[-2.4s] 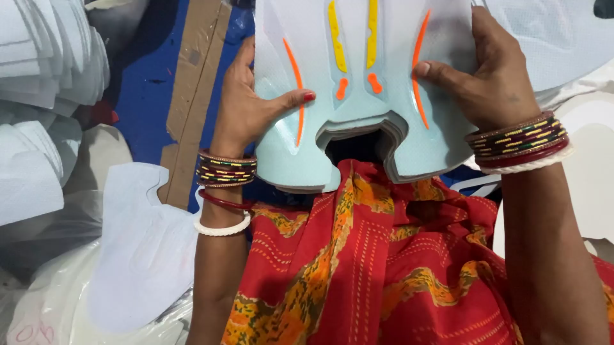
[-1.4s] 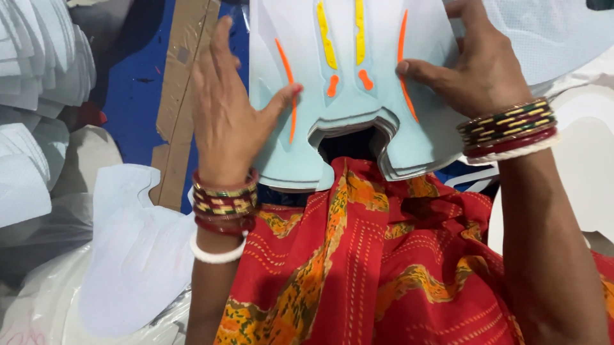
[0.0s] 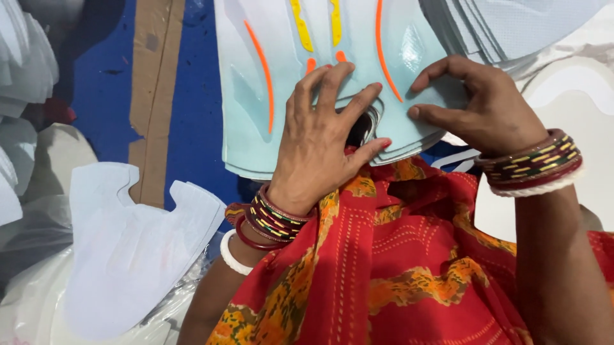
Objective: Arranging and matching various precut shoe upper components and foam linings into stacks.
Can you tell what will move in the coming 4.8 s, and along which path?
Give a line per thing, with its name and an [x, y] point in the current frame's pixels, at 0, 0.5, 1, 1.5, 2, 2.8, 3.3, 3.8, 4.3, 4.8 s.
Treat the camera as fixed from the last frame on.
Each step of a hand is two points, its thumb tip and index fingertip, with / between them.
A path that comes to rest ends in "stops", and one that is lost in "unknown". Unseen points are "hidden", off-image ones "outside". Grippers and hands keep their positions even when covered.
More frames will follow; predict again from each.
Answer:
white and mint shoe upper with orange and yellow stripes: [324, 46] [323, 41] [318, 45] [321, 53] [319, 54] [316, 62] [315, 66] [315, 66] [315, 66] [302, 59]
left hand: [384, 142]/[376, 87] [298, 99]/[285, 62] [242, 123]/[221, 110] [248, 142]/[223, 121] [214, 106]/[240, 79] [277, 158]/[258, 142] [292, 135]/[271, 87] [346, 143]/[318, 79] [364, 177]/[350, 101] [372, 169]/[365, 106]
right hand: [417, 112]/[418, 88] [460, 58]/[465, 52] [345, 86]/[335, 76] [346, 91]/[338, 82] [344, 95]/[336, 87] [343, 95]/[335, 87] [342, 107]/[334, 99] [368, 106]/[368, 76] [347, 2]/outside outside

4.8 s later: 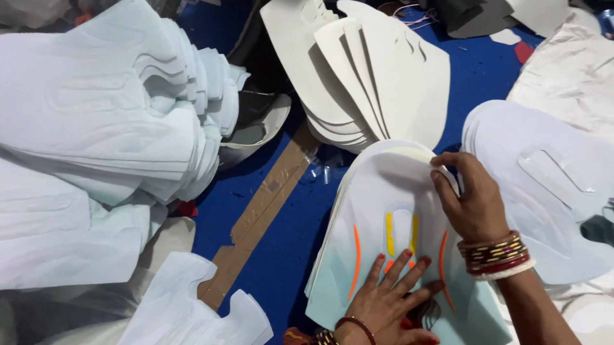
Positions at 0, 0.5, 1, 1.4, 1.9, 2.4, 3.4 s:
left hand: [434, 340]/[436, 282] [415, 316]/[423, 294] [399, 277]/[401, 268] [435, 261]/[440, 208] [376, 208]/[350, 164] [402, 240]/[397, 196] [426, 242]/[412, 190]
right hand: [434, 175]/[438, 163] [394, 204]/[429, 157] [420, 215]/[447, 171] [424, 221]/[442, 186] [417, 219]/[436, 185] [403, 183]/[428, 151] unknown

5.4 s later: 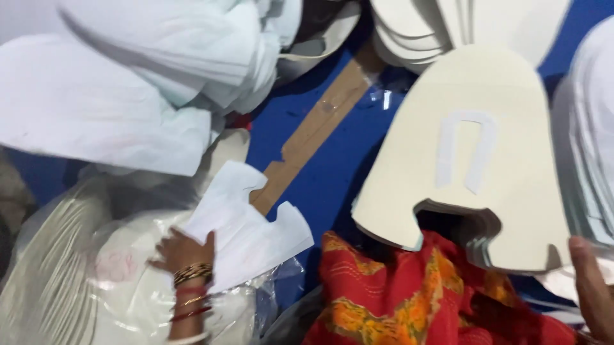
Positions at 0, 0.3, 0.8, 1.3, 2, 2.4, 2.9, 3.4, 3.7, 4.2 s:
white and mint shoe upper with orange and yellow stripes: [240, 230] [238, 243] [227, 243] [216, 239] [221, 220] [235, 226] [231, 229] [235, 233] [261, 242] [240, 249]
pale white shoe upper piece: hidden hidden hidden hidden hidden hidden hidden hidden [253, 216] [222, 208]
left hand: [214, 232]/[170, 225] [204, 253]/[175, 258] [207, 273]/[173, 277] [209, 261]/[195, 252] [262, 260]/[240, 245] [268, 258]/[250, 248] [270, 258]/[257, 254] [263, 262]/[259, 258] [260, 266]/[257, 262] [247, 249]/[254, 245]

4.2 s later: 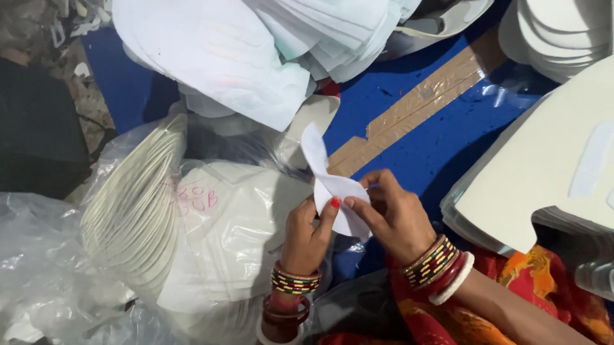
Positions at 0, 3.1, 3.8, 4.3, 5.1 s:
white and mint shoe upper with orange and yellow stripes: [341, 196] outside outside outside outside
pale white shoe upper piece: [317, 158] [348, 215] stops
left hand: [337, 201]/[339, 201] outside outside [587, 183]/[595, 140] [545, 204]/[544, 144]

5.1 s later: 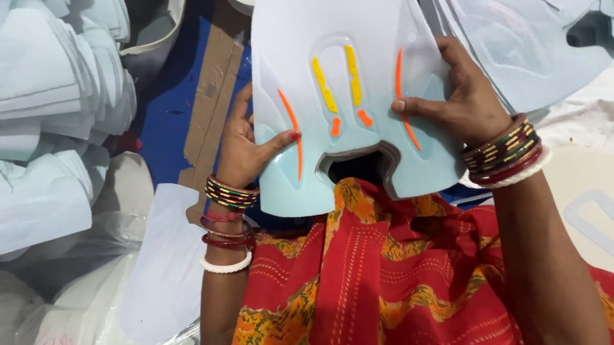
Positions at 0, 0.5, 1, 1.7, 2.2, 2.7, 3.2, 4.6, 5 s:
white and mint shoe upper with orange and yellow stripes: [341, 91] [341, 92] [344, 94] [342, 101] [346, 100] [352, 104] stops
left hand: [298, 136]/[264, 80] [297, 135]/[263, 81] [300, 134]/[256, 80] [350, 172]/[389, 135] [378, 172]/[389, 135] [392, 183]/[385, 136] [309, 140]/[303, 114] [296, 197]/[285, 172] [299, 192]/[287, 177]
right hand: [395, 110]/[412, 53] [391, 112]/[412, 52] [390, 110]/[415, 47] [439, 127]/[433, 109] [419, 167]/[419, 139] [445, 167]/[461, 157] [424, 127]/[413, 119] [331, 127]/[325, 86] [331, 130]/[325, 89]

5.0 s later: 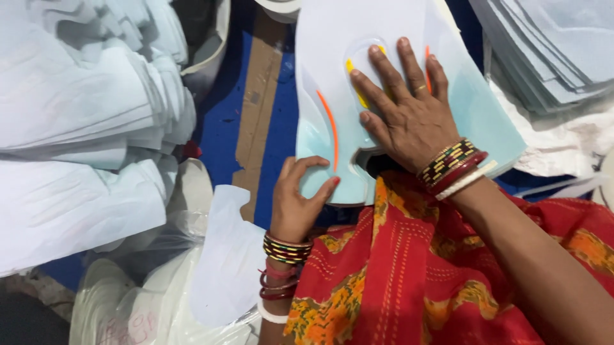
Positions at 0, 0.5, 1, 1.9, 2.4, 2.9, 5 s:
left hand: [334, 179]/[321, 164] [366, 154]/[331, 112] [373, 154]/[338, 114] [351, 102]/[306, 65] [324, 100]/[276, 64] [251, 183]/[234, 160] [393, 152]/[388, 90]
right hand: [362, 114]/[355, 73] [370, 116]/[363, 69] [333, 84]/[309, 44] [507, 30]/outside outside outside outside

